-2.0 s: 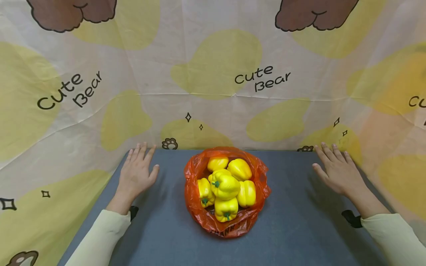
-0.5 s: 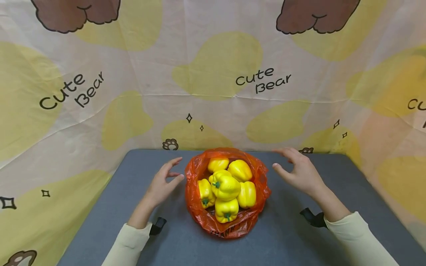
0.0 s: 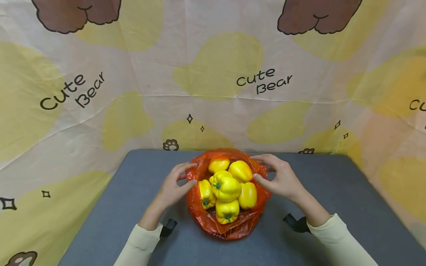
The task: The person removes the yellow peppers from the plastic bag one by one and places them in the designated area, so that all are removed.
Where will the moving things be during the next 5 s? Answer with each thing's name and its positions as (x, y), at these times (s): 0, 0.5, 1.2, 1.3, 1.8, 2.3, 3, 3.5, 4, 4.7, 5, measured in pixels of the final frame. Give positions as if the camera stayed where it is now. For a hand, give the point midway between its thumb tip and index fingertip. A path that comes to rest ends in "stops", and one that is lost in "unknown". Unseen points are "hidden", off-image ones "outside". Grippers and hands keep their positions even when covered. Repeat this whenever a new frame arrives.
yellow bell pepper: (226, 186) (226, 186) (226, 186) (226, 186) (226, 187) (226, 186) (228, 176) (241, 164) (256, 154) (272, 153) (276, 155)
right hand: (250, 169) (233, 176) (221, 184) (221, 184) (219, 186) (219, 185) (223, 175) (236, 161) (252, 152) (269, 149) (273, 151)

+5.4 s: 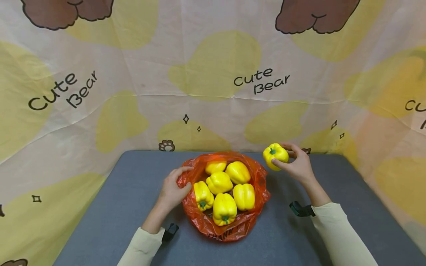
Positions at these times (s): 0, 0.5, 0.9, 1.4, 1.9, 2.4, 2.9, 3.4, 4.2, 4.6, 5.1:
yellow bell pepper: (276, 157) (273, 160) (273, 161) (273, 163) (273, 166) (275, 168) stops
right hand: (274, 153) (273, 155) (274, 156) (274, 158) (274, 161) (275, 160) (277, 160) (279, 158) (274, 158) (261, 158) (241, 164)

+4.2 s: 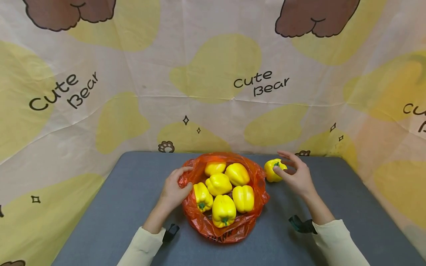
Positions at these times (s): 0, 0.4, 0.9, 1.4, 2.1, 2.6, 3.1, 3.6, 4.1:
right hand: (274, 159) (261, 160) (240, 165) (228, 169) (214, 178) stops

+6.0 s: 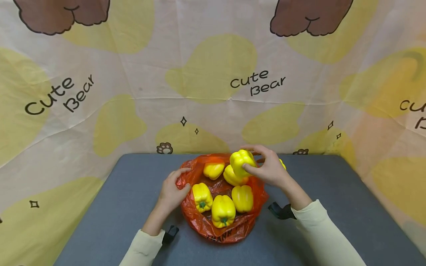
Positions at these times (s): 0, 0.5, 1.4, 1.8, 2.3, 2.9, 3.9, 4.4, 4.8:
yellow bell pepper: (242, 163) (266, 157) (296, 161) (299, 163) (298, 168) (295, 172) stops
right hand: (239, 158) (263, 151) (291, 156) (293, 160) (292, 165) (289, 171) stops

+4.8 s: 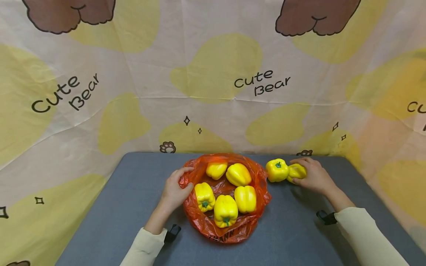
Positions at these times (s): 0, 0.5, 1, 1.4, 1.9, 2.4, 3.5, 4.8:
right hand: (290, 172) (289, 173) (287, 177) (275, 178) (257, 180) (236, 185) (217, 203) (216, 210)

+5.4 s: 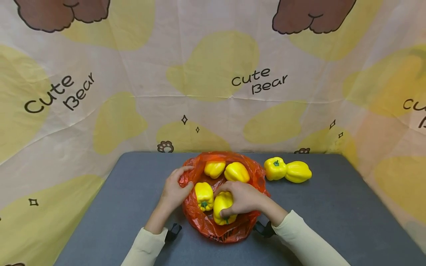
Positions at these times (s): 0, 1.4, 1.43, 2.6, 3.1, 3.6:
yellow bell pepper: (225, 208) (237, 192) (238, 192) (270, 165) (290, 159) (307, 159)
right hand: (215, 207) (229, 189) (229, 189) (263, 161) (283, 156) (300, 156)

